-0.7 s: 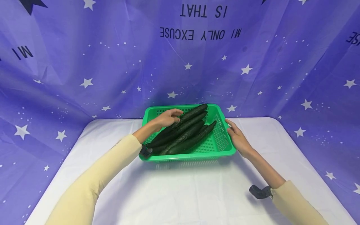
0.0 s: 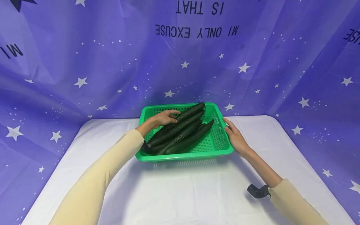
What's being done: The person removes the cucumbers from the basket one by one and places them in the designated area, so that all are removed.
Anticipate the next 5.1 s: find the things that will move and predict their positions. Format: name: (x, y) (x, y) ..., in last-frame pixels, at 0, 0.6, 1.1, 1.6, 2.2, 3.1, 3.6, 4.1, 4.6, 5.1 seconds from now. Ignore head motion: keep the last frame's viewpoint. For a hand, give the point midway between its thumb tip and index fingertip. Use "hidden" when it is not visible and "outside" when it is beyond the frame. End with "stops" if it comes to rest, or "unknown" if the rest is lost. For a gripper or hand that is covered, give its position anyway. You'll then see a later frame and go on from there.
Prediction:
dark green cucumber: (175, 121) (173, 117) (166, 108) (135, 121) (121, 142) (125, 149) stops
left hand: (178, 117) (177, 115) (169, 105) (139, 113) (121, 132) (125, 139) (124, 134) (147, 118) (175, 120) (179, 124)

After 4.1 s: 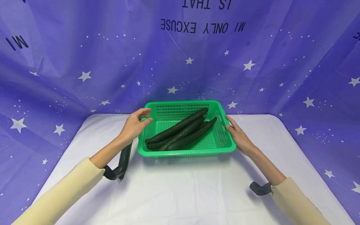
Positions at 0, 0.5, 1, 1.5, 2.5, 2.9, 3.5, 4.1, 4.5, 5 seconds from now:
dark green cucumber: (178, 127) (178, 127) (178, 127) (178, 127) (173, 113) (163, 110) (128, 123) (114, 135) (113, 140) (117, 144)
left hand: (150, 114) (178, 117) (181, 121) (182, 124) (179, 109) (167, 105) (132, 114) (115, 125) (115, 131) (117, 134)

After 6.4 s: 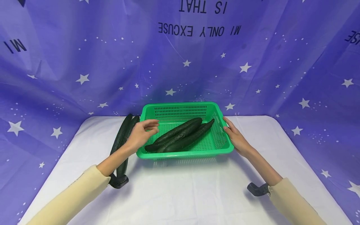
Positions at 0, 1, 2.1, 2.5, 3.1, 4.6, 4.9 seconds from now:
short dark green cucumber: (180, 136) (180, 135) (181, 128) (175, 113) (127, 119) (108, 143) (108, 143)
left hand: (157, 126) (182, 134) (180, 128) (174, 110) (127, 113) (108, 137) (109, 137)

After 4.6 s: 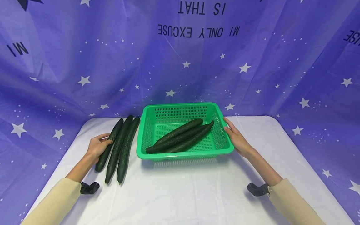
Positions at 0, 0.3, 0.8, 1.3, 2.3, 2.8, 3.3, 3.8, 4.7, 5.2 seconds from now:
thick dark green cucumber: (174, 134) (174, 134) (174, 134) (174, 134) (174, 134) (174, 134) (175, 133) (176, 123) (150, 115) (120, 126)
left hand: (109, 138) (110, 138) (112, 127) (150, 125) (183, 117) (185, 122) (184, 128) (184, 118) (159, 102) (126, 110)

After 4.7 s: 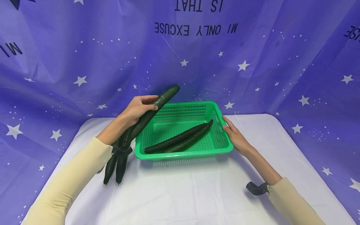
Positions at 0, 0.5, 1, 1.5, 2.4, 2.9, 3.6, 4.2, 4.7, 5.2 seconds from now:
thick dark green cucumber: (148, 115) (117, 126) (98, 137) (96, 143) (98, 145) stops
left hand: (156, 102) (123, 110) (103, 124) (100, 131) (100, 133) (114, 119) (164, 128) (179, 134) stops

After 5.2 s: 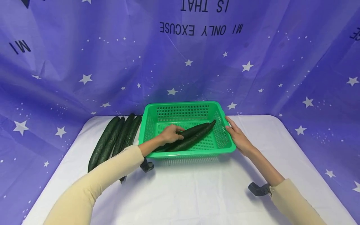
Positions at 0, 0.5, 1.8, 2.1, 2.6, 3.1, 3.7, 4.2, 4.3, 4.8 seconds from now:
long dark green cucumber: (180, 136) (175, 123) (89, 140) (89, 144) (92, 147) stops
left hand: (183, 134) (179, 120) (90, 130) (90, 135) (93, 139) (90, 133) (128, 121) (171, 131) (176, 133) (186, 136)

